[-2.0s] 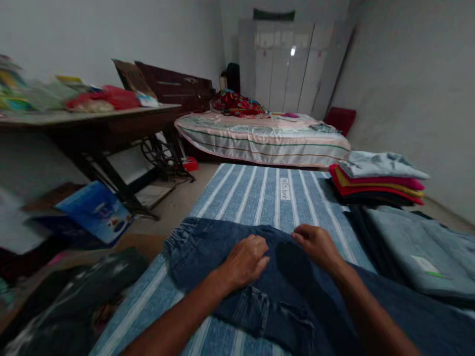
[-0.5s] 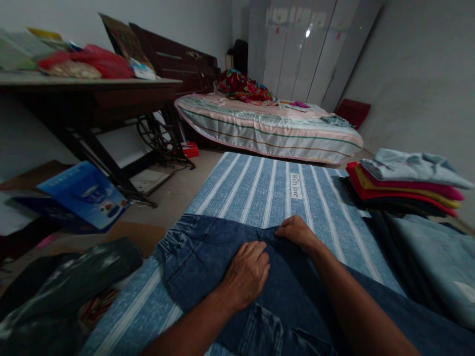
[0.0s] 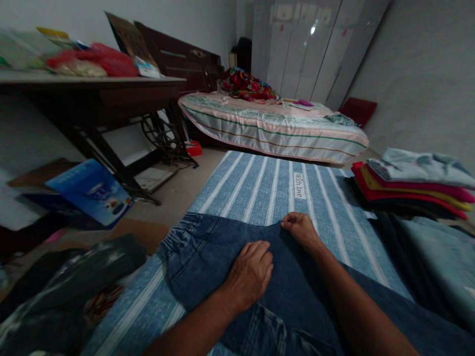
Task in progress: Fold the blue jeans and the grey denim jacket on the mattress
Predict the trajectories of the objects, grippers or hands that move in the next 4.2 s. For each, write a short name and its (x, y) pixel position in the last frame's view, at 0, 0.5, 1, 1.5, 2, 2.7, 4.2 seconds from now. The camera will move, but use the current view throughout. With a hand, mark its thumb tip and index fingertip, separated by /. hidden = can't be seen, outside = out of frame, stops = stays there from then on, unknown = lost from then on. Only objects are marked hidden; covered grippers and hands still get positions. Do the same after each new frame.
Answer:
left hand: (270, 265)/(273, 263) (272, 262)/(272, 249) (266, 236)/(264, 234) (266, 235)/(263, 238) (264, 228)/(263, 231) (277, 252)/(280, 244) (269, 251)/(265, 233)

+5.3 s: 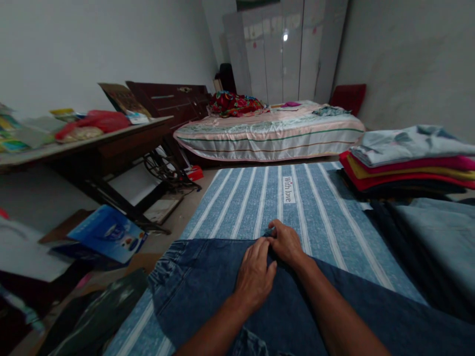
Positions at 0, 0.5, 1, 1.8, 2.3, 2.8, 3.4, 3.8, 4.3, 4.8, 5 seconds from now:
dark blue cargo jeans: (288, 309) (288, 307) (288, 306) (291, 307) (295, 306) (295, 303) (294, 307) (295, 317) (293, 309) stops
left hand: (272, 260)/(274, 240) (273, 263)/(273, 245) (272, 263)/(272, 244) (274, 264)/(275, 245) (283, 268)/(276, 246) (285, 270)/(276, 247) (285, 271)/(277, 245) (277, 270)/(275, 245) (270, 272)/(273, 245) (270, 269)/(271, 247) (265, 279)/(261, 253)
right hand: (270, 238)/(268, 229) (279, 239)/(281, 243) (283, 244)/(280, 248) (281, 238)/(278, 243) (279, 242)/(283, 250) (283, 244)/(289, 252) (268, 242)/(266, 244) (279, 270)/(272, 251) (267, 278)/(270, 249) (265, 287)/(273, 251) (265, 286)/(273, 251)

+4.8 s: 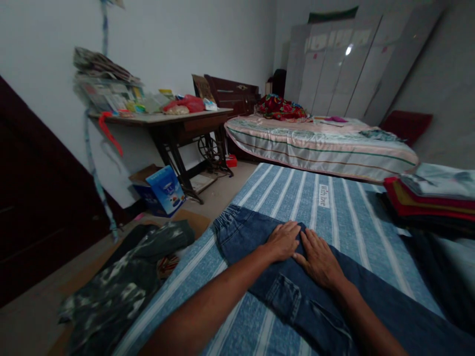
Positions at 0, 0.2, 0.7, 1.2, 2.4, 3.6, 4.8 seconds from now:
left hand: (299, 243)/(302, 229) (296, 248)/(293, 230) (281, 253)/(270, 232) (273, 256)/(260, 235) (313, 240)/(308, 227) (310, 241)/(309, 227) (317, 231)/(310, 230)

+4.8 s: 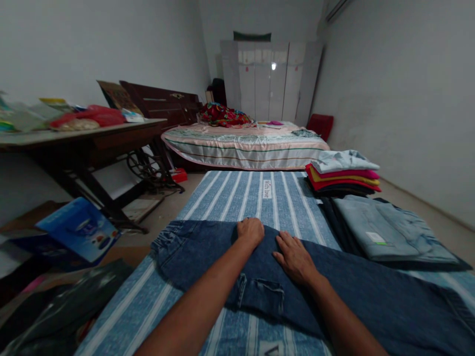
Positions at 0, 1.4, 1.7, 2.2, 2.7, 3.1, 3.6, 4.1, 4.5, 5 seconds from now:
left hand: (262, 225)/(258, 227) (279, 225)/(266, 214) (279, 225)/(266, 214) (278, 224)/(265, 213) (278, 224)/(265, 213) (279, 225)/(265, 214) (279, 225)/(265, 214) (279, 225)/(265, 214) (270, 225)/(265, 215) (273, 222)/(266, 215)
right hand: (275, 254)/(276, 238) (287, 259)/(293, 240) (289, 257)/(298, 239) (296, 256)/(307, 241) (304, 257)/(317, 243) (308, 258)/(322, 244) (304, 255)/(318, 240) (275, 252)/(282, 235) (268, 244)/(272, 229) (265, 249)/(272, 228)

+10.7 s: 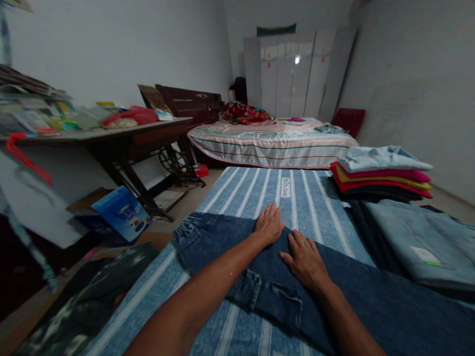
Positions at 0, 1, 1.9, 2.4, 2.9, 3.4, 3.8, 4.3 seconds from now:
left hand: (285, 223)/(280, 209) (284, 240)/(279, 222) (280, 244)/(275, 224) (279, 242)/(273, 223) stops

